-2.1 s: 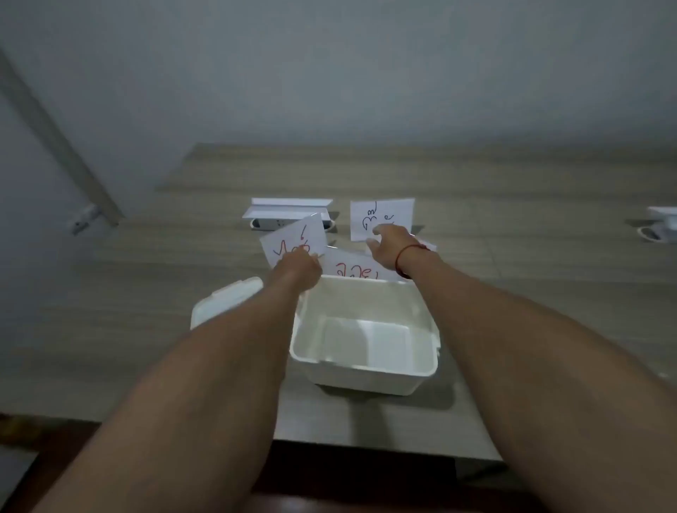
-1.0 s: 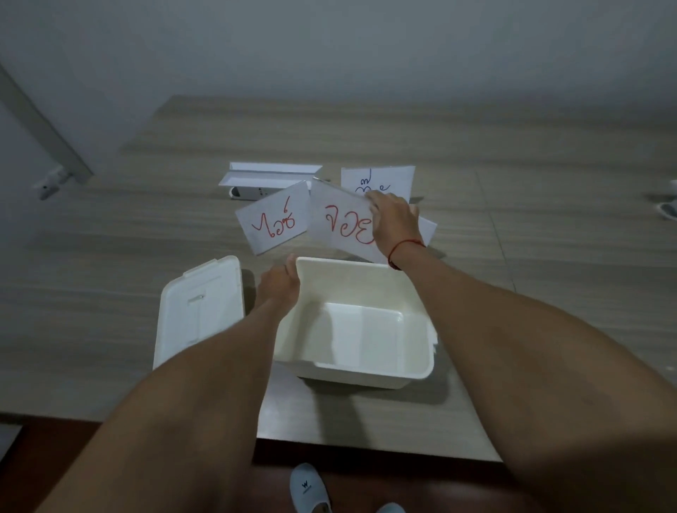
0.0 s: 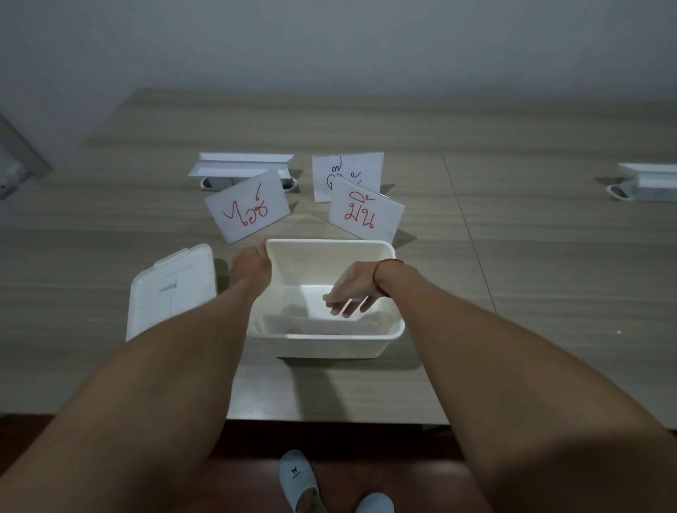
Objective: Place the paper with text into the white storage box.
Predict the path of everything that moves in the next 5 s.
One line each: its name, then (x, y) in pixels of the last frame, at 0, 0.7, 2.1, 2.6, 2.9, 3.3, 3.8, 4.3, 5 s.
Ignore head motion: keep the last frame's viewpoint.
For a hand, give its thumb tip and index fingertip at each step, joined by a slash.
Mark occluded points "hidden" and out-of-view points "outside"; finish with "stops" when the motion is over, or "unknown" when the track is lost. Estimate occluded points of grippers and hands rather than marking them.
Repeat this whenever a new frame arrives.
paper card with red text มิ้น: (366, 213) (347, 191) (324, 244) (321, 286) (321, 286) (321, 286) (321, 286) hidden hidden
paper card with red text ไอซ์: (248, 206) (248, 206) (248, 206) (248, 206) (252, 198) (253, 195) (246, 146) (304, 200) (310, 244)
white storage box: (326, 299) (325, 263) (324, 265) (323, 252) (322, 253) (312, 229) (310, 228) (310, 235) (311, 228)
left hand: (262, 234)/(263, 258) (264, 206)/(267, 229) (262, 220)/(271, 233) (259, 212)/(265, 226) (245, 188)/(240, 197) (239, 185)/(239, 190) (229, 118)/(229, 125) (307, 163)/(297, 170) (288, 202)/(280, 216)
right hand: (326, 299)/(330, 308) (362, 199)/(370, 195) (327, 200)/(321, 206) (322, 215)/(329, 226) (325, 204)/(329, 204) (315, 184)/(319, 184) (359, 204)/(370, 179) (369, 219)/(373, 209) (369, 219)/(372, 211)

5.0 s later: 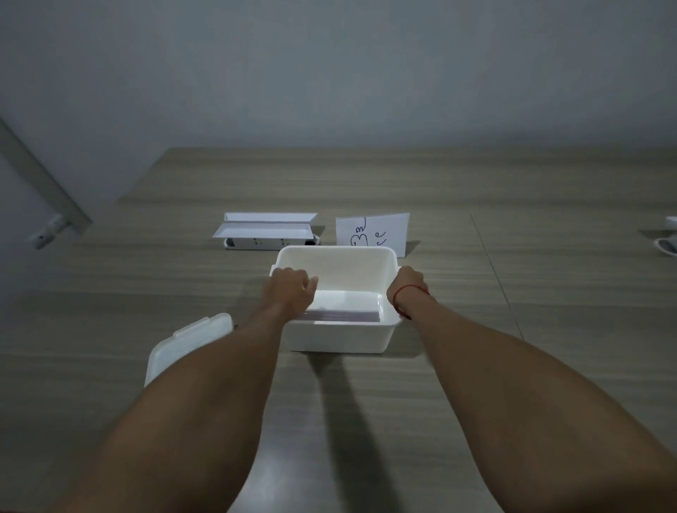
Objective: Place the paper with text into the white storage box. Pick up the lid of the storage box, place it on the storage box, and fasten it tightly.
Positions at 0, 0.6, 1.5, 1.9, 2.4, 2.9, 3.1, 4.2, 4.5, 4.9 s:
paper card with dark blue text: (372, 234) (370, 229) (371, 198) (355, 223) (341, 304) stops
white storage box: (337, 299) (337, 281) (335, 279) (340, 298) (343, 297) (359, 289) (363, 290) (360, 302) stops
white storage box lid: (186, 342) (186, 342) (186, 342) (186, 342) (186, 342) (186, 342) (186, 342) (211, 385) (196, 316) (196, 209)
left hand: (314, 274)/(304, 287) (282, 250)/(280, 245) (279, 265)/(273, 262) (281, 283)/(274, 277) (279, 273)/(279, 273) (298, 262)/(303, 268) (301, 263)/(300, 265) (163, 390)/(150, 405) (148, 330)/(148, 329) (155, 242)/(147, 241)
right hand: (400, 292)/(402, 282) (370, 227)/(372, 212) (372, 187)/(365, 179) (354, 192)/(348, 186) (335, 291)/(337, 296) (387, 270)/(420, 253) (392, 265)/(425, 251) (237, 363)/(244, 352) (228, 292)/(237, 284) (199, 150)/(192, 187)

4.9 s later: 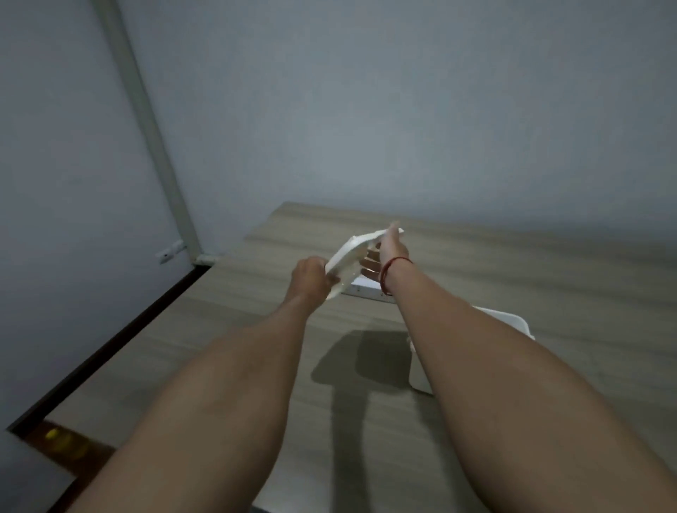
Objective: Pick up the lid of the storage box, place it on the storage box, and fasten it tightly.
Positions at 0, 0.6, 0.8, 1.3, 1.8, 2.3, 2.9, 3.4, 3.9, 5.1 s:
white storage box lid: (355, 257) (383, 291) (396, 289) (475, 316) (467, 324) (460, 339) (459, 341) (458, 341) (459, 341) (454, 315)
left hand: (338, 276)/(327, 275) (324, 288)/(313, 286) (342, 288)/(333, 293) (430, 296)/(409, 303) (431, 298)/(411, 305) (425, 312)/(408, 319) (422, 311)/(407, 320) (423, 312)/(402, 321) (420, 311)/(414, 326) (439, 300)/(408, 291)
right hand: (390, 220)/(369, 243) (420, 269)/(439, 286) (444, 270)/(457, 288) (560, 311)/(568, 321) (543, 320)/(548, 329) (530, 336)/(536, 345) (523, 332)/(528, 351) (519, 328)/(530, 350) (529, 333)/(537, 347) (496, 311)/(523, 314)

